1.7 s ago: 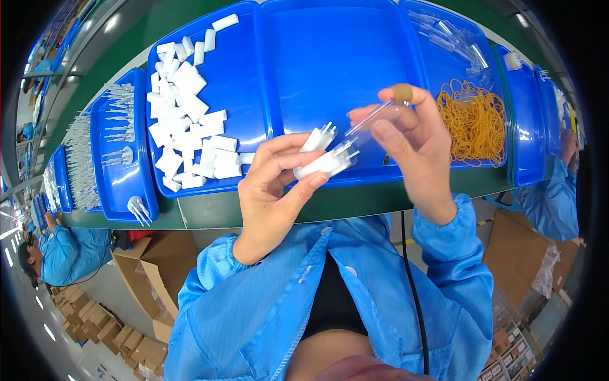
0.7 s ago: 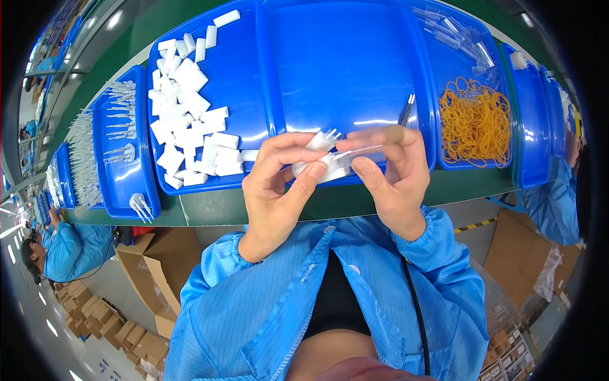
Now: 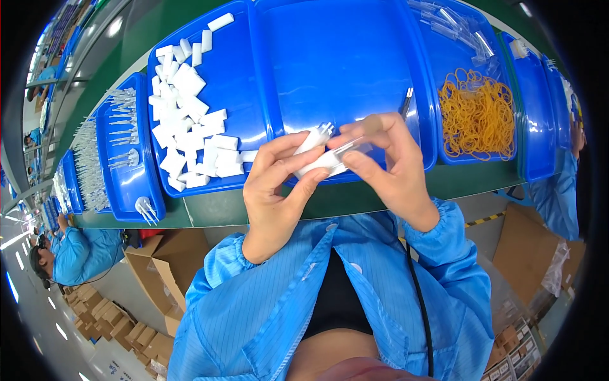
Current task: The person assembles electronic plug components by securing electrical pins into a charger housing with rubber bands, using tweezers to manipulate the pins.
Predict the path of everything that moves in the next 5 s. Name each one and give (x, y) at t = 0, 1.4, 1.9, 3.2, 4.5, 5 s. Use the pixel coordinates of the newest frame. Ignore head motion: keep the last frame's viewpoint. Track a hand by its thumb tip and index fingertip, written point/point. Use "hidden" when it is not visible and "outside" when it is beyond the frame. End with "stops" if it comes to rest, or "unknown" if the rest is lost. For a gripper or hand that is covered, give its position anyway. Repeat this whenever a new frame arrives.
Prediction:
white multi-pin plug assembly: (322, 154) (339, 161) (348, 158) (323, 149) (321, 150) (327, 157)
clear plastic sleeve: (346, 152) (351, 169) (362, 167) hidden hidden hidden
clear plastic sleeve: hidden hidden hidden (351, 133) (353, 142) (345, 147)
left hand: (325, 173)/(319, 148) (322, 184)/(331, 156) (346, 181)/(343, 155) (328, 169)/(321, 148) (329, 165)/(321, 142) (328, 172)/(324, 148)
right hand: (350, 152)/(361, 127) (360, 186)/(367, 155) (458, 40)/(458, 27) (353, 134)/(366, 104) (342, 147)/(357, 123) (357, 138)/(364, 121)

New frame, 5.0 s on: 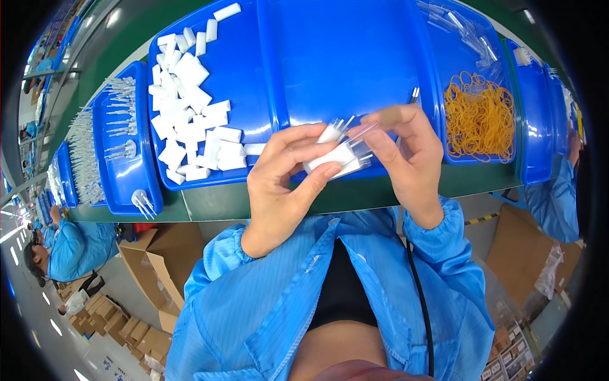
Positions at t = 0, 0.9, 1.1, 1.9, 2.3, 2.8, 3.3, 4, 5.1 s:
white multi-pin plug assembly: (335, 152) (348, 157) (353, 165) (356, 175) (350, 164) (304, 154) (308, 159) (308, 163) (290, 134)
clear plastic sleeve: (354, 143) (360, 150) (367, 159) hidden hidden hidden hidden hidden hidden
left hand: (335, 167)/(333, 143) (337, 187)/(340, 146) (332, 190)/(331, 155) (335, 174)/(342, 132) (329, 155)/(346, 132) (345, 175)/(332, 157) (351, 175)/(339, 147) (350, 179)/(336, 168) (334, 138)/(318, 128)
right hand: (366, 135)/(374, 118) (371, 132)/(379, 116) (381, 139)/(385, 122) (353, 154)/(348, 127) (354, 196)/(362, 124) (434, 139)/(445, 111) (475, 110)/(479, 108) (490, 105)/(495, 103) (394, 139)/(396, 138)

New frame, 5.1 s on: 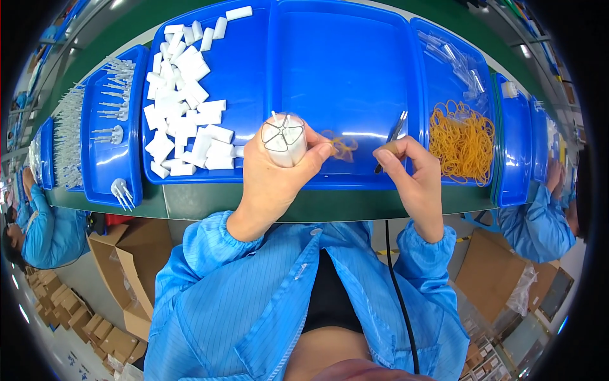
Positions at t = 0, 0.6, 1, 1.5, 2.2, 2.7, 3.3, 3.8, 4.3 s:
white multi-pin plug assembly: (284, 140) (302, 150) (329, 180) (314, 165) (344, 184) (319, 155) (342, 180) (336, 167) (341, 173)
yellow rubber band: (383, 157) (368, 163) (317, 197) (341, 143) (328, 156) (320, 164) (342, 175) (336, 168) (348, 174)
left hand: (326, 148)/(311, 137) (339, 163)/(325, 150) (341, 200)/(336, 174) (356, 190)/(347, 140) (344, 198)/(326, 103) (344, 173)/(336, 123) (331, 211)/(330, 141) (327, 206)/(326, 133) (321, 194)/(314, 146)
right hand: (381, 155)/(382, 155) (428, 158)/(419, 124) (342, 220)/(338, 148) (450, 117)/(408, 72) (333, 199)/(332, 161) (327, 198)/(349, 128) (340, 220)/(353, 146) (328, 200)/(357, 143) (368, 191)/(367, 150)

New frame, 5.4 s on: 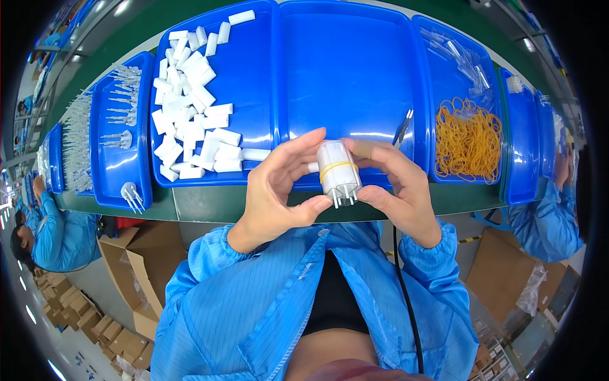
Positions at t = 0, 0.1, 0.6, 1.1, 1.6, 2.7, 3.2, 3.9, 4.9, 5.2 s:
white multi-pin plug assembly: (338, 171) (338, 171) (346, 151) (346, 165) (343, 170) (343, 169) (330, 143) (345, 147) (339, 163) (484, 128)
yellow rubber band: (338, 167) (338, 168) (346, 160) (347, 167) (347, 174) (346, 174) (329, 138) (343, 146) (343, 169) (419, 145)
left hand: (332, 205)/(320, 133) (333, 207)/(320, 132) (321, 164)/(333, 149) (328, 170)/(325, 153) (324, 167)/(335, 146) (328, 170)/(331, 130) (314, 143)/(319, 124) (326, 141)/(323, 121) (328, 170)/(312, 143) (348, 162)/(342, 142)
right hand: (355, 194)/(354, 145) (355, 192)/(353, 145) (344, 180)/(352, 138) (363, 177)/(350, 129) (367, 178)/(343, 129) (369, 165)/(327, 172) (387, 146)/(340, 170) (370, 164)/(358, 127) (345, 192)/(351, 124) (470, 143)/(485, 101)

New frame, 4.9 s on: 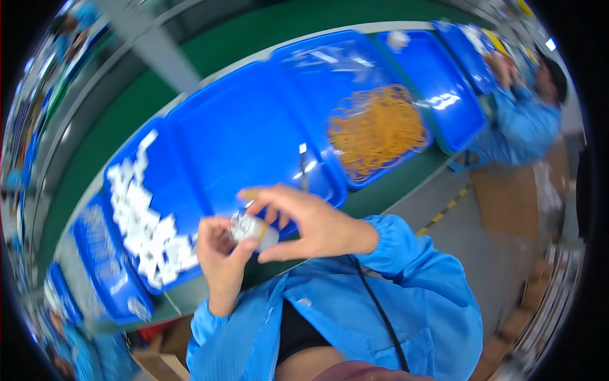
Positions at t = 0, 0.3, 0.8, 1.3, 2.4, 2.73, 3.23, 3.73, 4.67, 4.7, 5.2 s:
white multi-pin plug assembly: (253, 231) (362, 124) (389, 96) (431, 50) (408, 37) (407, 37) stops
yellow rubber band: (262, 232) (309, 182) (392, 93) (433, 49) hidden hidden hidden hidden hidden hidden hidden
left hand: (253, 237)/(233, 223) (257, 229)/(252, 212) (246, 217)/(242, 209) (248, 219)/(244, 212) (247, 243)/(240, 231) (249, 240)/(243, 228) (248, 245)/(241, 232) (191, 265)/(186, 255) (124, 281)/(121, 280) (120, 285)/(117, 284) (144, 308)/(137, 293)
right hand: (267, 251)/(247, 198) (360, 146)/(358, 94) (402, 108)/(388, 68) (433, 51)/(437, 37) (413, 49)/(416, 25) (412, 49)/(410, 26) (348, 62)/(338, 37) (346, 46)/(347, 39) (194, 203)/(180, 205) (186, 210)/(175, 212) (184, 202)/(174, 204)

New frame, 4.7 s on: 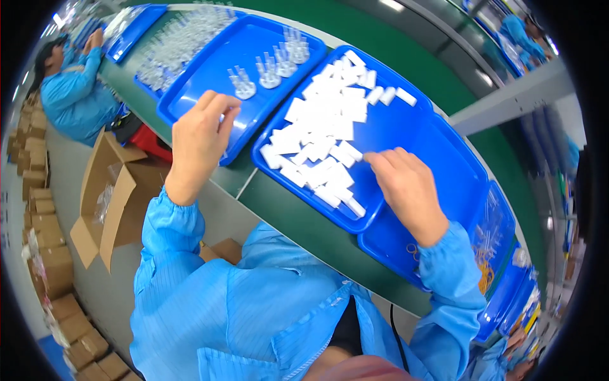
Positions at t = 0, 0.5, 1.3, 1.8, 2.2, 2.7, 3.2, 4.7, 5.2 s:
round base with long white pins: (219, 146) (217, 147) (403, 188) (400, 235) (393, 237) (391, 223) (353, 188) (378, 214) (378, 211)
white wedge-shaped block: hidden (358, 130) (419, 210) (437, 224) (429, 229) (411, 230) (361, 189) (393, 222) (393, 219)
left hand: (236, 111)/(236, 107) (206, 148)/(224, 133) (386, 182)/(384, 178) (389, 246)/(400, 234) (380, 248)/(397, 243) (379, 234)/(396, 227) (342, 206)/(352, 202) (360, 231)/(382, 232) (363, 227)/(382, 229)
right hand: (383, 173)/(375, 162) (370, 159)/(368, 149) (418, 219)/(424, 190) (444, 226)/(446, 211) (437, 230)/(442, 219) (415, 234)/(420, 217) (406, 169)/(409, 153) (424, 204)/(428, 191) (428, 189)/(423, 180)

